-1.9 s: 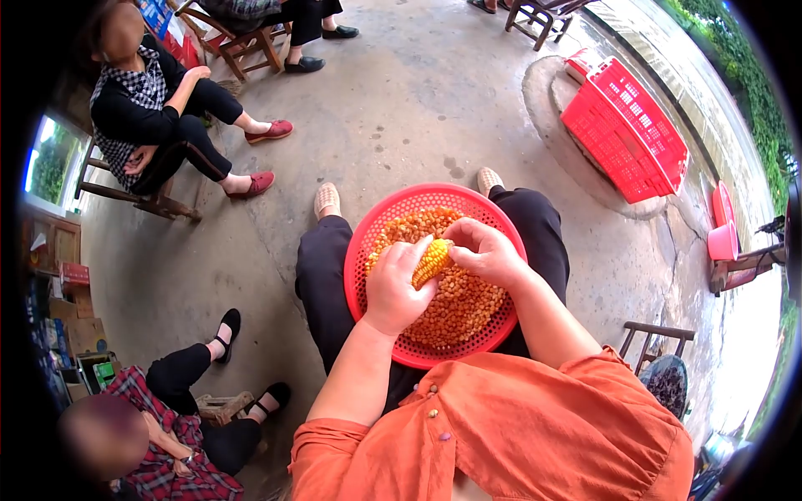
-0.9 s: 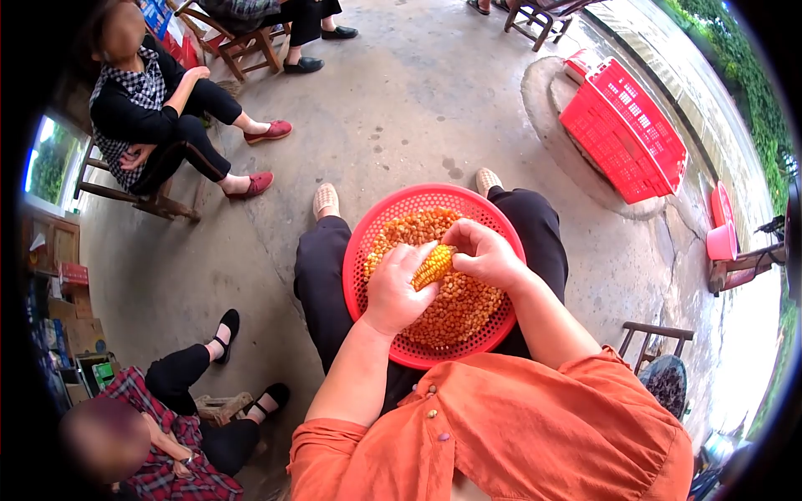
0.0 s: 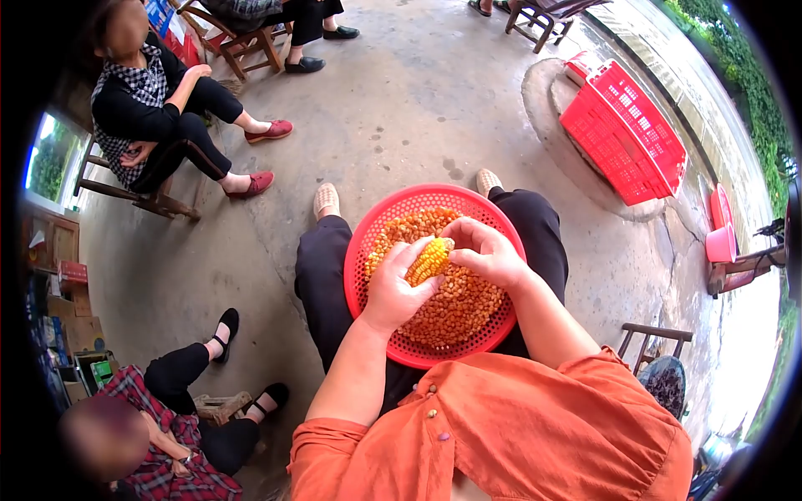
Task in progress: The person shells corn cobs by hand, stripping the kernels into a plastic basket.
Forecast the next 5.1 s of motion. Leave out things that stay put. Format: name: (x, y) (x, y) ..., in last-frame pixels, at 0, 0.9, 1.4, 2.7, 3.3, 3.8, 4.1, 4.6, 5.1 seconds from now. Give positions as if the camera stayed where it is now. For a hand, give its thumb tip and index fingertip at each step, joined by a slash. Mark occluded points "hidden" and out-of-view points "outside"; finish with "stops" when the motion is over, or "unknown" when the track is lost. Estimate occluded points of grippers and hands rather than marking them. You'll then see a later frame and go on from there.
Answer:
yellow corn cob: (429, 261) (435, 265) (430, 261) (415, 250) (411, 250) (411, 255) (410, 252) (417, 255) (420, 257)
left hand: (440, 277)/(432, 240) (441, 282)/(437, 243) (439, 276)/(432, 239) (427, 265)/(407, 234) (427, 265)/(409, 231) (425, 267)/(406, 235) (421, 264)/(408, 229) (418, 268)/(416, 232) (419, 269)/(417, 235)

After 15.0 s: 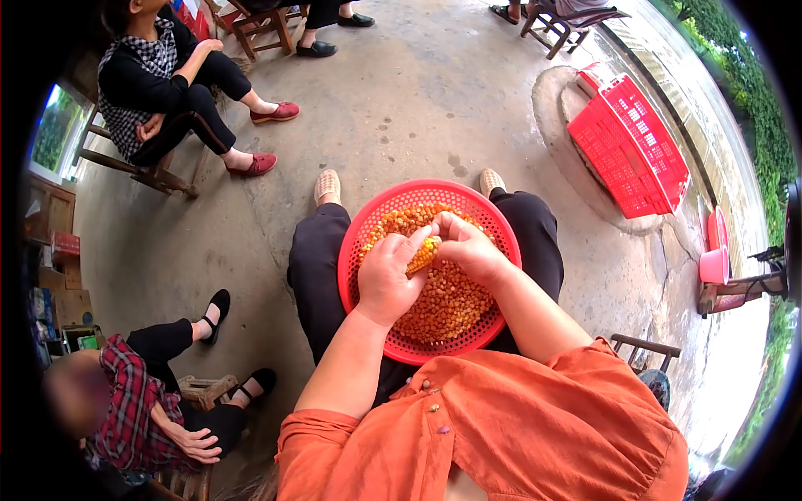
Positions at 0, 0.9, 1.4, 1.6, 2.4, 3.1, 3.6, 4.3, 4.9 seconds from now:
left hand: (424, 268)/(433, 230) (423, 268)/(435, 231) (424, 268)/(432, 228) (423, 270)/(434, 231) (422, 270)/(434, 232) (427, 268)/(420, 227) (442, 275)/(436, 248) (440, 280)/(430, 251) (441, 286)/(428, 258)
right hand: (435, 249)/(431, 235) (434, 248)/(429, 236) (433, 248)/(430, 235) (431, 248)/(427, 237) (436, 253)/(427, 238) (423, 257)/(425, 234) (441, 255)/(432, 233) (445, 247)/(445, 248) (451, 256)/(448, 250)

